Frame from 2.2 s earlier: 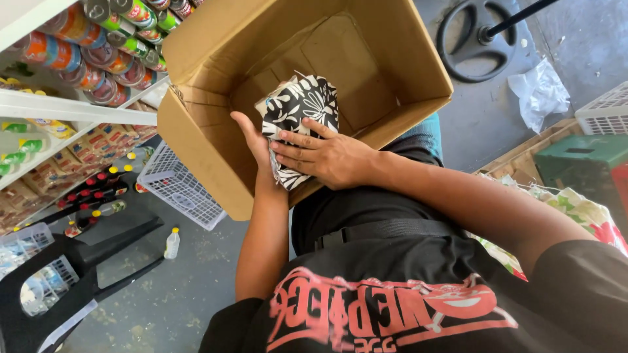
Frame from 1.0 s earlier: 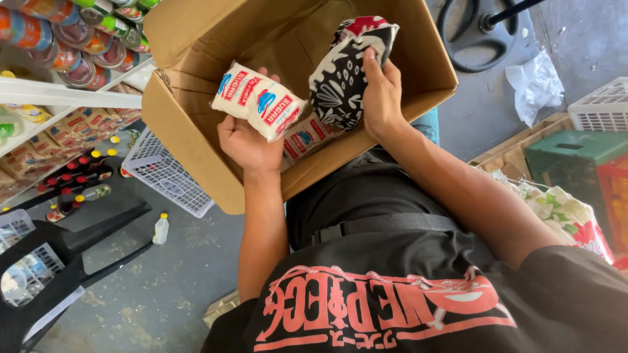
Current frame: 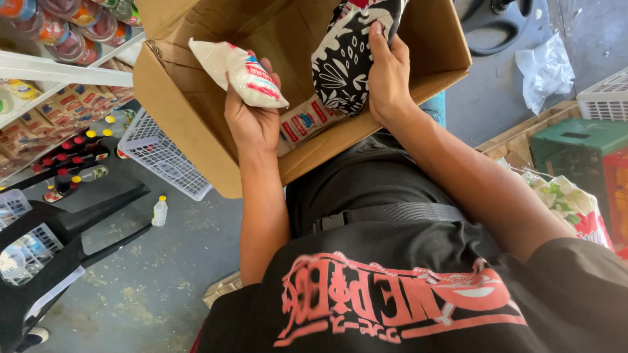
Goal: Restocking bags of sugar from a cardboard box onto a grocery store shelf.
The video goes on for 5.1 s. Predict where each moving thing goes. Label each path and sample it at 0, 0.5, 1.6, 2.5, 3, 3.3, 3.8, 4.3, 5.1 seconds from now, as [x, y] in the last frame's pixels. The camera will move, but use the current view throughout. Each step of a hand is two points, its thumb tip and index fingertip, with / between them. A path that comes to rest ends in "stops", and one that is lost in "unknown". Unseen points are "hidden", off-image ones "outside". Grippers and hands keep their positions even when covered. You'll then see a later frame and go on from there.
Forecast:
white sugar bag with red and blue label: [241, 75] [246, 79] [267, 74] [279, 74] [253, 67] [256, 64] [257, 65] [283, 79] [305, 75]
black, white and red floral cloth: [351, 57] [323, 82] [316, 113] [316, 114] [310, 114] [314, 111] [317, 110] [317, 114] [320, 107]
left hand: [230, 78]/[236, 54] [225, 75]/[242, 64] [241, 73]/[266, 63] [253, 67]/[282, 57] [227, 71]/[245, 52] [233, 69]/[232, 51] [232, 68]/[237, 49] [260, 71]/[286, 66] [302, 79]/[299, 82]
right hand: [377, 26]/[361, 27] [328, 61]/[326, 58] [303, 96]/[301, 88] [306, 101]/[307, 92] [300, 104]/[302, 94] [303, 100]/[303, 88] [309, 95]/[308, 89] [302, 102]/[305, 92] [312, 86]/[316, 83]

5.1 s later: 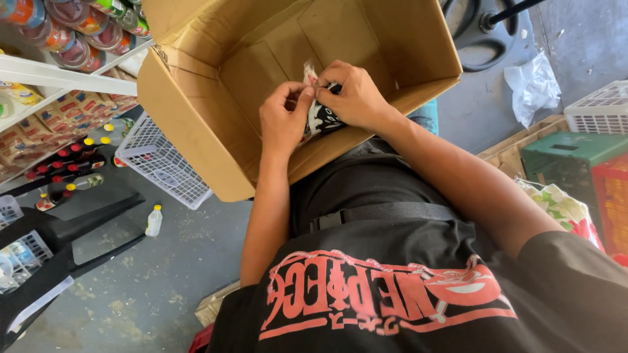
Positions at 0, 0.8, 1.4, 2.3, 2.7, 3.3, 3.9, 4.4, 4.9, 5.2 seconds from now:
white sugar bag with red and blue label: [309, 82] [309, 88] [313, 91] [310, 93] [311, 88] [314, 86] [312, 83] [308, 86] [270, 66] [256, 49]
black, white and red floral cloth: [324, 114] [328, 113] [327, 115] [331, 118] [334, 116] [336, 114] [337, 114] [340, 97] [327, 46] [323, 79]
left hand: [306, 86]/[303, 89] [303, 95]/[303, 97] [304, 94]/[307, 106] [312, 109]/[308, 109] [312, 106]/[307, 107] [314, 106]/[307, 107] [321, 101]/[297, 76] [298, 87]/[300, 79] [252, 77]/[268, 83] [237, 64]/[243, 47]
right hand: [316, 93]/[320, 90] [318, 94]/[322, 92] [322, 94]/[326, 92] [323, 94]/[326, 92] [323, 96]/[326, 96] [322, 90]/[324, 91] [322, 89]/[322, 93] [339, 63]/[341, 57] [321, 107]/[303, 96] [365, 65]/[365, 54]

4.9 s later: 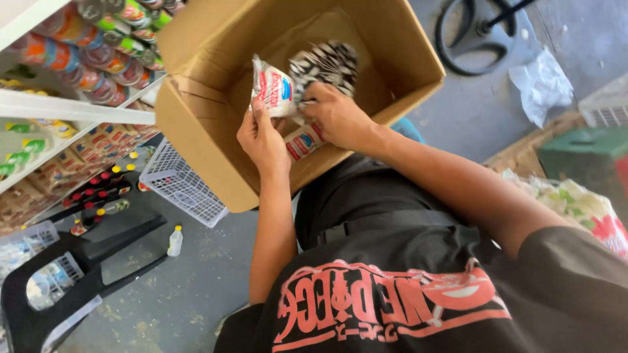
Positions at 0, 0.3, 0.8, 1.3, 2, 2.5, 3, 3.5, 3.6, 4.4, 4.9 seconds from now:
white sugar bag with red and blue label: [274, 90] [261, 75] [264, 64] [261, 59] [169, 173] [122, 203] [84, 184] [57, 161] [41, 157] outside outside
black, white and red floral cloth: [325, 71] [321, 99] [313, 120] [295, 90] [315, 99] stops
left hand: [258, 100]/[272, 105] [244, 89]/[250, 74] [231, 84]/[241, 59] [223, 86]/[248, 61] [92, 171]/[120, 142] [72, 232]/[62, 188] [56, 231]/[55, 185] [76, 213]/[37, 181] [58, 195]/[22, 166] outside outside
right hand: [320, 125]/[304, 115] [355, 86]/[354, 77] [344, 132]/[323, 114] [321, 132]/[298, 112] [183, 203]/[192, 150] [135, 237]/[140, 199] [105, 227]/[117, 192] [79, 201]/[74, 161] [54, 188]/[39, 142] outside outside

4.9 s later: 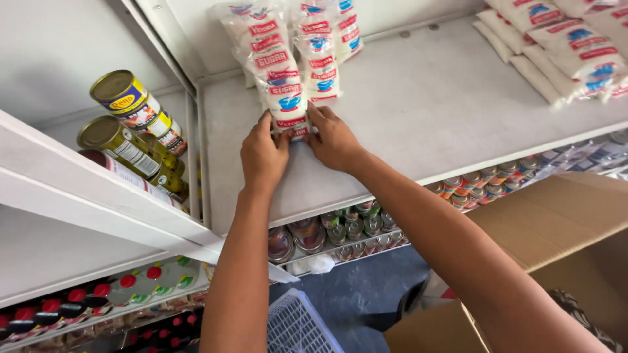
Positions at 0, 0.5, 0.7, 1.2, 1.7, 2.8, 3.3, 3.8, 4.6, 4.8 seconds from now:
white sugar bag with red and blue label: [286, 101] [287, 106] [291, 137] stops
white sugar bag with red and blue label: outside outside outside outside outside outside outside outside [496, 301] [500, 308]
black, white and red floral cloth: [579, 314] [579, 314] [579, 314] [579, 314] [579, 314] [491, 308] [492, 325] [502, 331] [558, 333] outside
left hand: [287, 134]/[271, 110] [292, 131]/[256, 105] [367, 210]/[323, 170] [551, 327]/[541, 261] outside/[526, 352] outside outside/[475, 332] outside [478, 310]/[495, 292] [473, 310]/[502, 293]
right hand: [305, 135]/[303, 95] [310, 142]/[311, 95] [336, 153]/[347, 121] outside/[485, 290] outside/[567, 348] [516, 341]/[494, 311] [518, 338]/[504, 327] [521, 326]/[494, 307] outside/[571, 324] outside

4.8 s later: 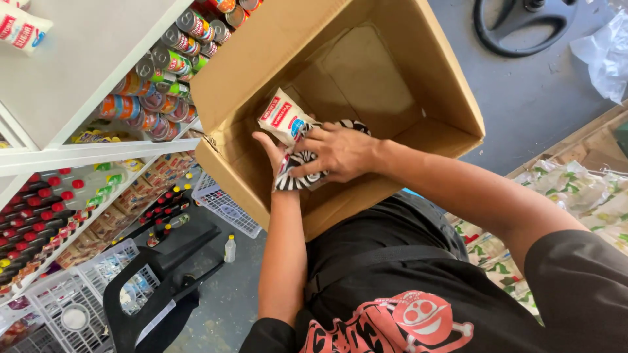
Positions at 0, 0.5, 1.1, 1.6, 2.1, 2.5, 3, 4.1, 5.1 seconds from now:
white sugar bag with red and blue label: [289, 123] [312, 133] [275, 129] [300, 155] [317, 155] [324, 155] [308, 147] [321, 167] [312, 159]
black, white and red floral cloth: [312, 159] [322, 74] [361, 120] [309, 145] [321, 129] [349, 117] [343, 162] [337, 181] [330, 193]
left hand: [253, 132]/[294, 109] [305, 142]/[314, 131] [281, 129]/[277, 123] [292, 156]/[299, 144] [317, 155]/[320, 152] [311, 154]/[325, 149] [272, 149]/[310, 134] [303, 159]/[315, 150] [288, 154]/[316, 139]
right hand: [324, 182]/[293, 176] [331, 91]/[325, 69] [351, 111]/[346, 99] [330, 157]/[298, 152] [344, 136]/[323, 113] [369, 136]/[346, 108] [348, 195]/[322, 195] [344, 188]/[326, 170] [341, 205]/[313, 204]

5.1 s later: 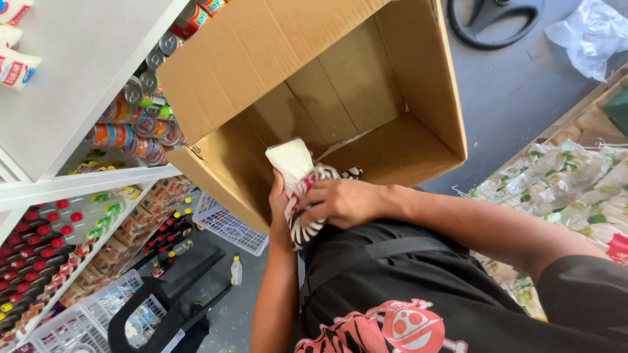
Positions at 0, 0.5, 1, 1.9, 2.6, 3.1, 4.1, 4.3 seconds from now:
white sugar bag with red and blue label: [293, 169] [298, 179] [291, 166] [299, 174] [296, 170] [297, 174] [283, 163] [283, 159]
black, white and red floral cloth: [314, 201] [320, 121] [318, 171] [326, 152] [370, 136] [384, 119] [299, 100] [347, 127]
left hand: [271, 166]/[298, 147] [274, 170]/[303, 156] [270, 165]/[301, 152] [273, 159]/[300, 149] [263, 160]/[292, 146] [267, 165]/[298, 157] [262, 156]/[264, 142] [262, 152]/[278, 139]
right hand: [328, 212]/[298, 215] [343, 138]/[320, 125] [334, 201]/[307, 203] [337, 162]/[339, 136] [381, 180]/[360, 157] [394, 146]/[387, 128] [350, 122]/[319, 96] [352, 108]/[360, 85]

